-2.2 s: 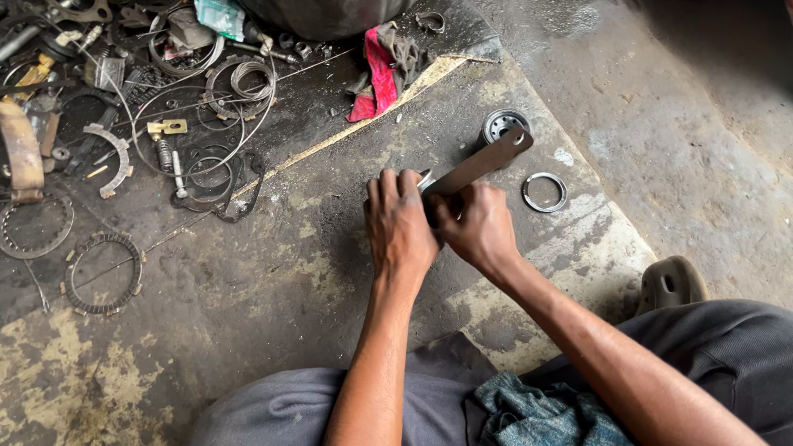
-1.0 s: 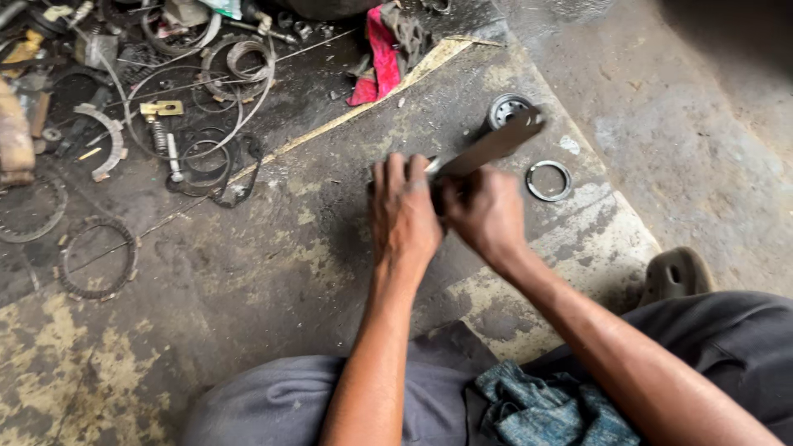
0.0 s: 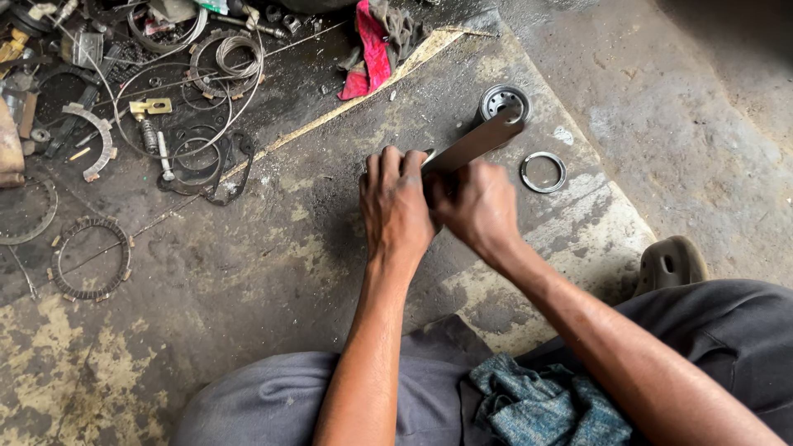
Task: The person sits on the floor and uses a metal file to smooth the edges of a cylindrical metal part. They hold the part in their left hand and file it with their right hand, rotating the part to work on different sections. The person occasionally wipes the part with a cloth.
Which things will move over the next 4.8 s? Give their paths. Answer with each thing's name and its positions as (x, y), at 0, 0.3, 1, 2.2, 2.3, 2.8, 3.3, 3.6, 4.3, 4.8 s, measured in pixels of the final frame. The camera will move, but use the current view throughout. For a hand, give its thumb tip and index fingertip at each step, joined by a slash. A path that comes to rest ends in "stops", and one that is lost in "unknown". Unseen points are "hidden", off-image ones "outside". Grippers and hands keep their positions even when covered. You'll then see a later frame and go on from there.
flat metal file blade: (472, 144) (475, 141) (483, 136) (594, 87) (608, 81) (594, 78) (514, 105) (509, 106) (509, 104) (618, 70)
dark cylindrical oil filter: (428, 175) (427, 176) (428, 175) (426, 189) (429, 196) stops
blue-green cloth rag: (543, 404) (543, 404) (543, 404) (543, 404) (543, 404) (478, 214) (428, 155) (443, 160) (438, 159) (446, 154)
left hand: (415, 183)/(419, 156) (415, 187)/(419, 157) (414, 193)/(416, 160) (481, 229)/(464, 182) (523, 303)/(485, 262) (480, 228)/(454, 197) (444, 150)/(440, 136) (462, 157)/(442, 148) (462, 151)/(462, 148) (475, 151)/(471, 153)
right hand: (439, 182)/(439, 174) (442, 180)/(438, 173) (445, 169)/(445, 171) (514, 123)/(509, 140) (531, 120)/(520, 126) (517, 119)/(510, 127) (458, 164)/(452, 164) (481, 132)/(489, 163) (478, 132)/(487, 161) (586, 84)/(568, 100)

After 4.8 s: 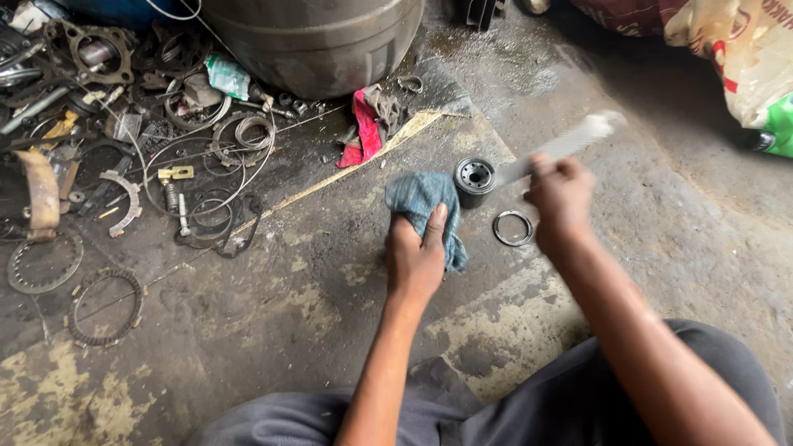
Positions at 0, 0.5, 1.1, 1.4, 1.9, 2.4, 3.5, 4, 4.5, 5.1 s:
flat metal file blade: (554, 150) (514, 153) (480, 174) (468, 180) (453, 188) (446, 188) (456, 185) (451, 194) (450, 186) (458, 199)
blue-green cloth rag: (426, 211) (577, 441) (546, 434) stops
left hand: (447, 208)/(447, 211) outside/(524, 394) (433, 289)/(406, 213) (441, 264)/(402, 213) (436, 269)/(407, 215) (436, 276)/(415, 218) (436, 272)/(409, 219) (445, 271)/(404, 225) (436, 274)/(411, 215) (438, 270)/(411, 215)
right hand: (532, 160)/(522, 172) (500, 162)/(496, 173) (463, 192)/(463, 191) (459, 204)/(467, 198) (448, 210)/(458, 202) (445, 223)/(448, 215) (451, 222)/(453, 213) (453, 232)/(452, 222) (448, 226)/(448, 216) (454, 238)/(461, 231)

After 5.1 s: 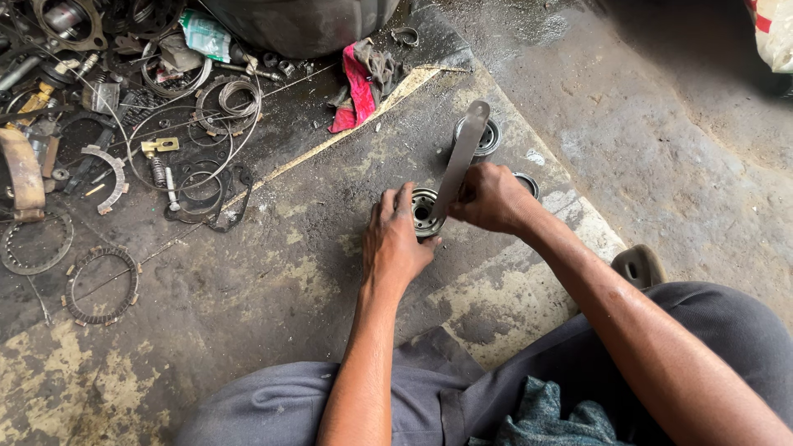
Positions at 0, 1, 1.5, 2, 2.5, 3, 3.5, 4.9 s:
dark cylindrical oil filter: (424, 213) (408, 201) (423, 214) stops
left hand: (438, 242)/(408, 184) (425, 224)/(389, 174) (427, 242)/(418, 185) (423, 246)/(420, 185) (430, 241)/(410, 192) (430, 239)/(410, 191) (431, 233)/(408, 195) (429, 238)/(408, 198)
right hand: (454, 207)/(462, 199) (441, 191)/(436, 183) (441, 198)/(438, 190) (440, 196)/(438, 194) (437, 207)/(437, 201) (447, 206)/(444, 200) (440, 204)/(444, 198) (440, 200)/(448, 196)

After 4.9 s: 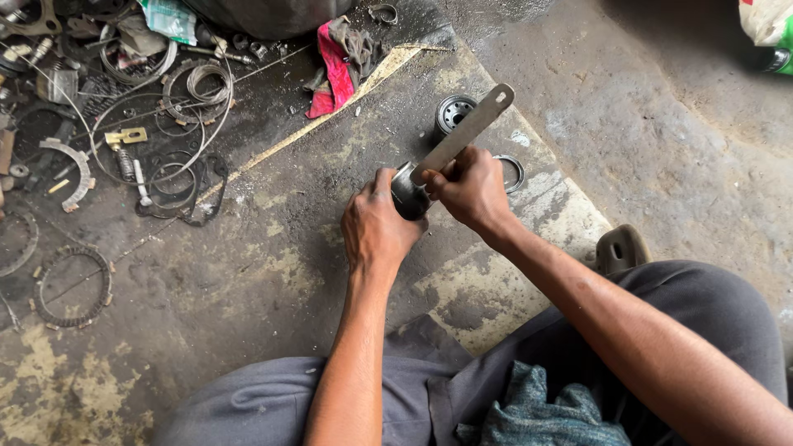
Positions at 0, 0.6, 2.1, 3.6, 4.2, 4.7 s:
flat metal file blade: (461, 135) (455, 137) (471, 119) (455, 137) (479, 115) (475, 127)
right hand: (429, 177)/(438, 173) (431, 177)/(436, 170) (445, 163)/(440, 157) (432, 181)/(437, 172) (444, 168)/(449, 161) (449, 163)/(452, 160)

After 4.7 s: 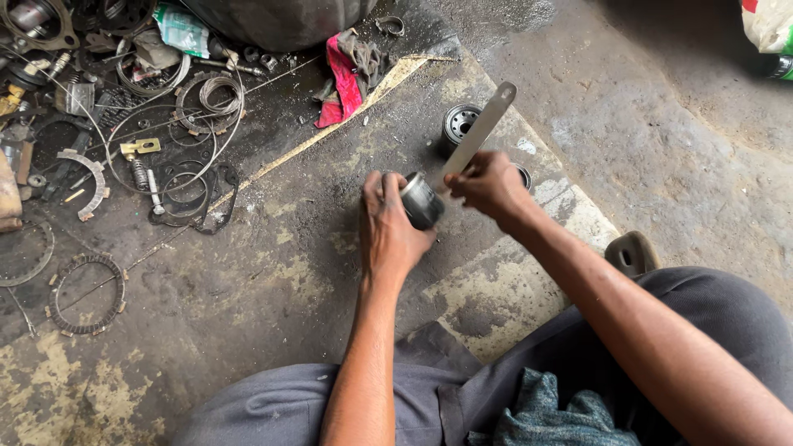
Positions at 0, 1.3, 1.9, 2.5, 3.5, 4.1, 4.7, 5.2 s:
flat metal file blade: (475, 139) (430, 106) (470, 106) (441, 128) (471, 145) (457, 165) (462, 153) (455, 164)
dark cylindrical oil filter: (420, 202) (418, 190) (386, 202) stops
left hand: (431, 229)/(399, 183) (451, 201)/(409, 153) (346, 181)/(369, 170) (350, 184)/(373, 173) (361, 184)/(377, 183) (354, 189)/(372, 181) stops
right hand: (450, 174)/(453, 170) (452, 135)/(449, 146) (424, 153)/(421, 151) (410, 183)/(413, 177) (418, 178)/(425, 178) (415, 185)/(419, 182) stops

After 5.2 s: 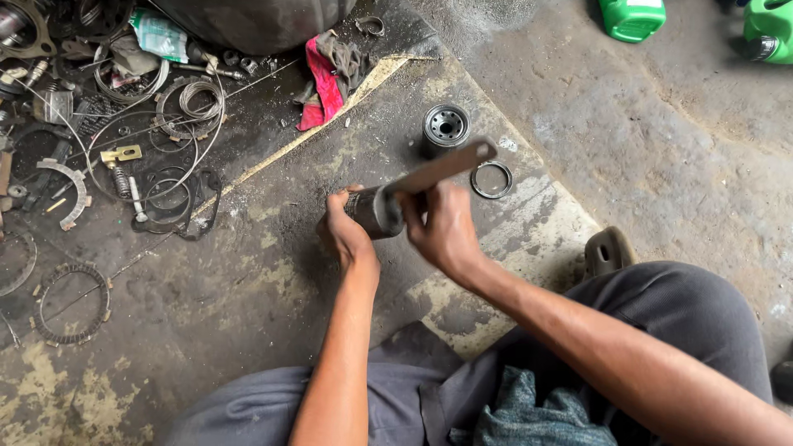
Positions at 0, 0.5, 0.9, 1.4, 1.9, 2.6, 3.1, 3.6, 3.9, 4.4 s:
flat metal file blade: (439, 168) (443, 174) (449, 166) (457, 156) (456, 168) (446, 168) (451, 159) (449, 161) (448, 168) (457, 163)
right hand: (399, 195)/(404, 191) (406, 195)/(402, 191) (409, 184)/(409, 175) (406, 184)/(414, 184) (408, 186)/(417, 184) (403, 187)/(412, 187) (402, 193)/(411, 193) (394, 191)/(406, 188) (393, 192)/(401, 184) (401, 187)/(408, 184)

